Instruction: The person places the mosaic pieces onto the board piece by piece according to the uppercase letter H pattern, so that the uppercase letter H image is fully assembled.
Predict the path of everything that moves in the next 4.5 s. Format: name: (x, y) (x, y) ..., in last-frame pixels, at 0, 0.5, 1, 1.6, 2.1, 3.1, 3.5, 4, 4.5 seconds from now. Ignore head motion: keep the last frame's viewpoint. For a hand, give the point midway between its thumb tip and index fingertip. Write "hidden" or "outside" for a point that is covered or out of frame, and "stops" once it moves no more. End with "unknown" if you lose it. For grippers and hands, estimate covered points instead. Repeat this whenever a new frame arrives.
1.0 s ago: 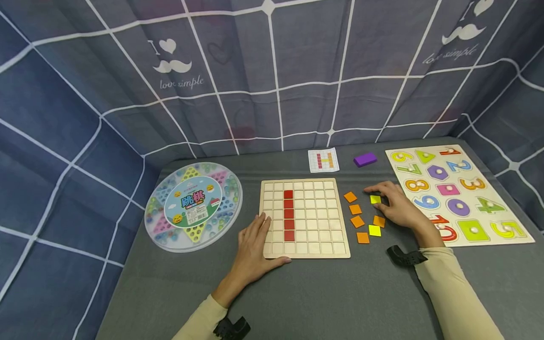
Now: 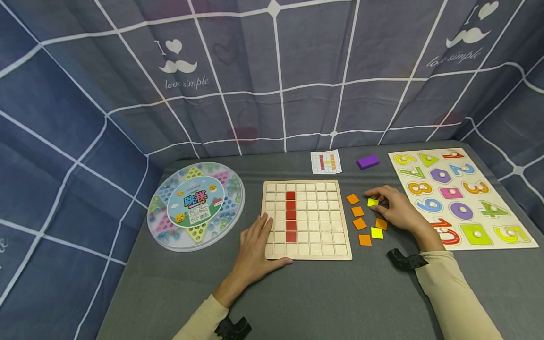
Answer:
yellow square tile: (372, 202) (372, 201) (358, 201) (304, 215) stops
right hand: (369, 201) (368, 201) (353, 201) (301, 216) (298, 215) (296, 218) (297, 218) (299, 219) (306, 217)

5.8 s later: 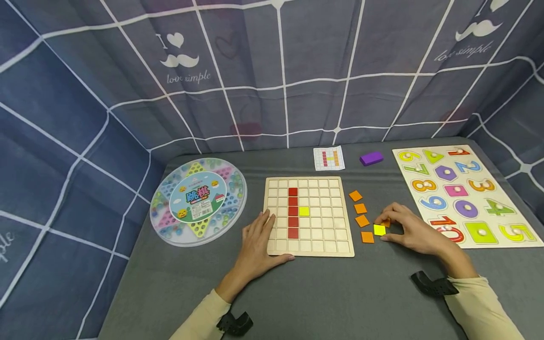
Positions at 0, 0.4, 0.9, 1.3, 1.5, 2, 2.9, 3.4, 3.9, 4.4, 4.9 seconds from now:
yellow square tile: (379, 230) (379, 230) (379, 229) (375, 228) (369, 225) (321, 213) (315, 210) stops
right hand: (379, 234) (379, 234) (378, 234) (375, 231) (368, 228) (320, 218) (313, 214) (314, 213) (321, 212) (352, 199) (356, 195)

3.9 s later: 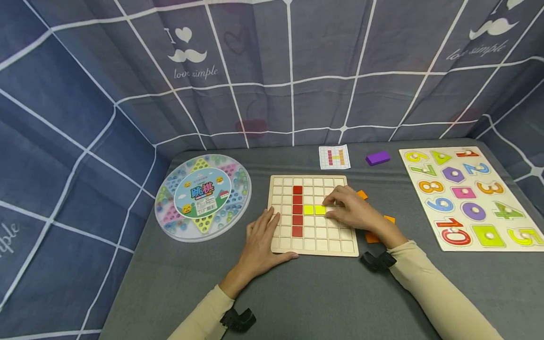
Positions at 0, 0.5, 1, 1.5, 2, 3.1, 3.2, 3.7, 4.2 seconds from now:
orange square tile: (362, 195) (362, 195) (361, 196) (361, 195) (361, 196) (360, 198) (361, 196) (339, 189) (330, 190)
right hand: (326, 211) (358, 198) (362, 195) (361, 194) (361, 194) (361, 200) (361, 199) (340, 193) (330, 192)

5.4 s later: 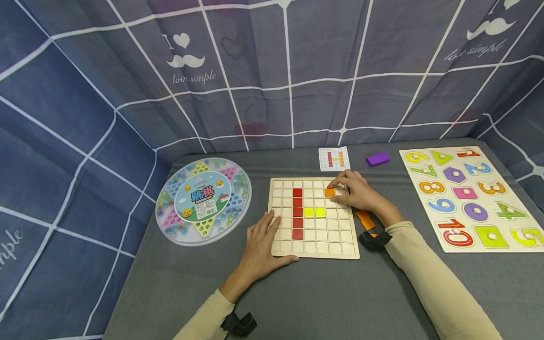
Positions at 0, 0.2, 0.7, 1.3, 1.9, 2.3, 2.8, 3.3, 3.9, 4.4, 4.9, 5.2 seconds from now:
orange square tile: (362, 214) (362, 214) (362, 214) (362, 214) (362, 211) (361, 210) (362, 209) (362, 208) (347, 203) (332, 201) stops
right hand: (329, 195) (329, 196) (336, 197) (360, 212) (362, 210) (362, 211) (362, 211) (362, 210) (347, 207) (333, 205) stops

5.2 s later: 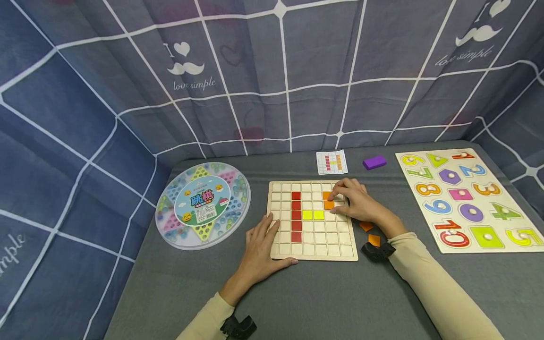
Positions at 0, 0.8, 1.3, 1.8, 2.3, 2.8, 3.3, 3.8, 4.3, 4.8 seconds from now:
orange square tile: (366, 226) (366, 226) (366, 224) (365, 223) (363, 221) (361, 219) (362, 219) (361, 219) (358, 218) (337, 217)
right hand: (330, 208) (349, 216) (364, 225) (364, 226) (363, 224) (361, 222) (361, 222) (361, 222) (357, 221) (337, 221)

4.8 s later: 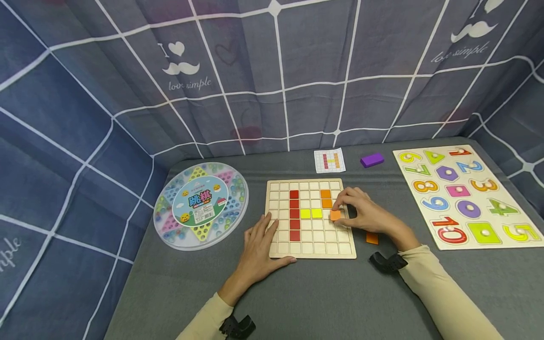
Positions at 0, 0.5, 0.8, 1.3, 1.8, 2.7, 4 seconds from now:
right hand: (335, 220) (326, 216) (327, 217) (326, 217) (322, 216) (356, 219) (369, 240)

